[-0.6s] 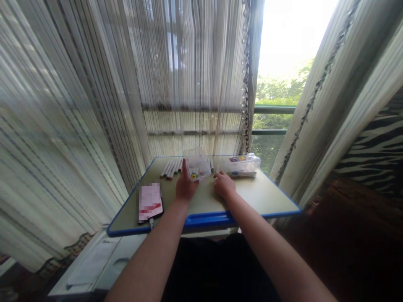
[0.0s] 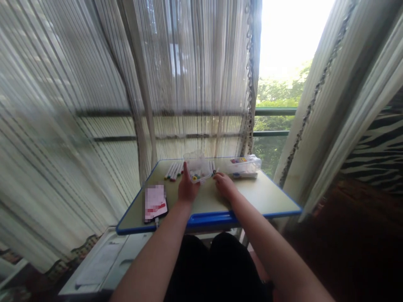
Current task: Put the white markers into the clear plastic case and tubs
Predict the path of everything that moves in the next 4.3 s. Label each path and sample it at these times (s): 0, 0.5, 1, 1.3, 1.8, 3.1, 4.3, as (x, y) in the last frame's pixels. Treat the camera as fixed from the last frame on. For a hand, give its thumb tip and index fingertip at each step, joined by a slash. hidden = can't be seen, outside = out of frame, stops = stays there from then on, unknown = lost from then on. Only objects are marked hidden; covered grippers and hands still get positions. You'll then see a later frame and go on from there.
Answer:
white marker with dark green cap: (214, 169) (211, 176) (233, 164) (217, 168) (210, 185) (237, 183) (220, 181)
left hand: (199, 181)/(183, 162) (201, 179)/(186, 161) (202, 179)/(187, 160) (202, 179)/(186, 161) (202, 180)/(186, 161) (203, 180)/(189, 161) (203, 181)/(193, 162)
right hand: (219, 181)/(212, 179) (221, 173)/(221, 171) (252, 163)/(252, 161) (231, 166)/(231, 163) (221, 180)/(217, 178) (224, 173)/(223, 172) (211, 182)/(212, 179)

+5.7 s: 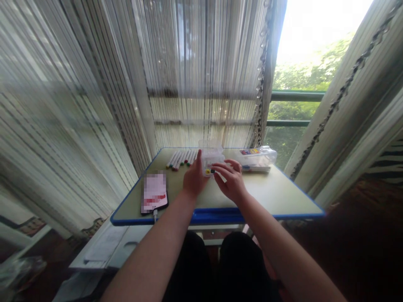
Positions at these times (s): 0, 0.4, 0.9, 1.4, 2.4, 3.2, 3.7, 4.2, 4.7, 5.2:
clear plastic marker case: (212, 160) (213, 160) (212, 160) (216, 158) (204, 158) stops
white marker with dark green cap: (212, 170) (213, 170) (212, 170) (208, 168) (202, 165) stops
white marker with dark blue cap: hidden hidden hidden hidden (221, 157) (221, 157) (223, 167) (230, 164) (230, 158) (229, 155)
left hand: (210, 171)/(198, 149) (210, 171)/(197, 150) (211, 171)/(197, 149) (208, 172)/(203, 151) (204, 169)/(188, 148) stops
right hand: (215, 174)/(210, 169) (214, 173)/(214, 169) (215, 175)/(214, 168) (211, 176)/(209, 171) (221, 172)/(219, 163) (218, 167)/(219, 166) (225, 170)/(224, 171) (229, 159)/(228, 160) (234, 150)/(233, 153) (233, 153)/(236, 153)

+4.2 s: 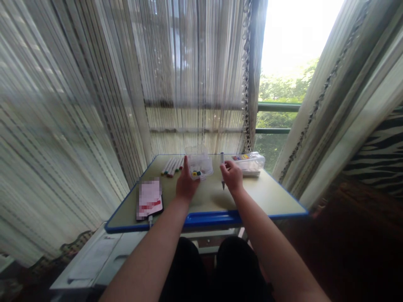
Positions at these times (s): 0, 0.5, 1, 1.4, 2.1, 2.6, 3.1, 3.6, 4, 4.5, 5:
white marker with dark blue cap: (223, 170) (222, 165) (221, 162) (215, 171) (207, 173) (204, 172) (205, 173) (205, 173) (206, 175) (204, 174) (199, 172)
right hand: (222, 166)/(221, 167) (226, 157)/(225, 160) (225, 160)/(227, 160) (211, 173)/(214, 170) (207, 177)/(206, 173) (205, 178)/(205, 173) (207, 178)/(204, 173) (207, 175)/(206, 174) (206, 175)/(208, 176) (207, 175)/(204, 173) (210, 176)/(209, 168)

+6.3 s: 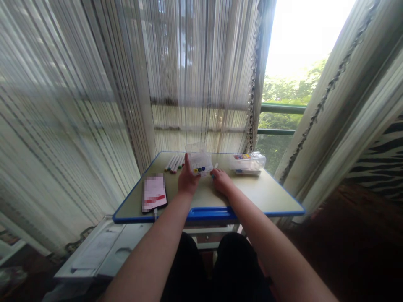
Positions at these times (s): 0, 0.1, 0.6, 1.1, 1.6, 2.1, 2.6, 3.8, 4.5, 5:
white marker with light blue cap: (215, 170) (214, 172) (224, 162) (230, 164) (211, 172) (211, 170) (211, 172) (212, 169) (207, 167) (207, 166)
left hand: (199, 174)/(185, 154) (200, 173)/(185, 154) (199, 174)/(188, 154) (201, 174)/(190, 154) (202, 172)/(191, 155) (204, 172)/(190, 154) (206, 171)/(193, 155) (202, 171)/(189, 153) (198, 170)/(182, 154) (198, 171)/(182, 153)
right hand: (215, 177)/(209, 175) (215, 176)/(209, 172) (224, 165)/(229, 161) (241, 163)/(245, 163) (209, 175)/(208, 172) (211, 174)/(208, 168) (210, 173)/(208, 171) (220, 166)/(217, 160) (213, 176)/(207, 168) (213, 174)/(210, 174)

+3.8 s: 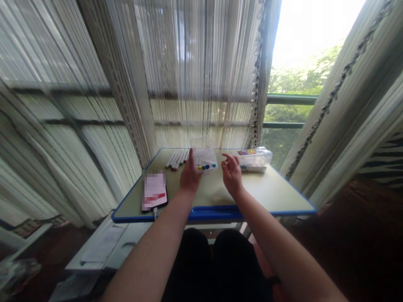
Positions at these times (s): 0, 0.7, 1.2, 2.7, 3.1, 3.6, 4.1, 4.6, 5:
white marker with red cap: hidden (213, 159) (214, 163) (207, 160) (205, 159) (196, 162) (194, 162) stops
right hand: (223, 163)/(219, 156) (215, 172)/(209, 164) (215, 170)/(212, 171) (207, 164)/(204, 161) (207, 164)/(203, 160) (219, 165)/(216, 159) (213, 171)/(211, 166) (214, 174)/(212, 168) (216, 173)/(210, 169)

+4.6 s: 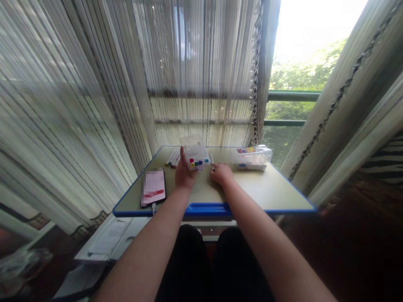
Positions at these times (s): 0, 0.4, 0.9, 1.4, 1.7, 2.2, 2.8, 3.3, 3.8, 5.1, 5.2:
white marker with purple cap: (212, 162) (213, 163) (216, 163) (218, 154) (214, 156) (222, 151) (214, 156) (205, 159) stops
left hand: (199, 166)/(181, 147) (198, 166)/(180, 147) (199, 165)/(181, 147) (198, 165)/(183, 147) (200, 165)/(183, 147) (199, 164)/(182, 147) (198, 163)/(184, 147) (201, 164)/(186, 147) (201, 162)/(190, 148) stops
right hand: (213, 171)/(211, 166) (215, 171)/(209, 167) (217, 165)/(213, 163) (214, 156)/(215, 154) (211, 158)/(212, 156) (227, 151)/(231, 150) (210, 157)/(214, 156) (204, 162)/(203, 158) (202, 165)/(200, 161) (206, 163)/(202, 160) (207, 163)/(201, 160)

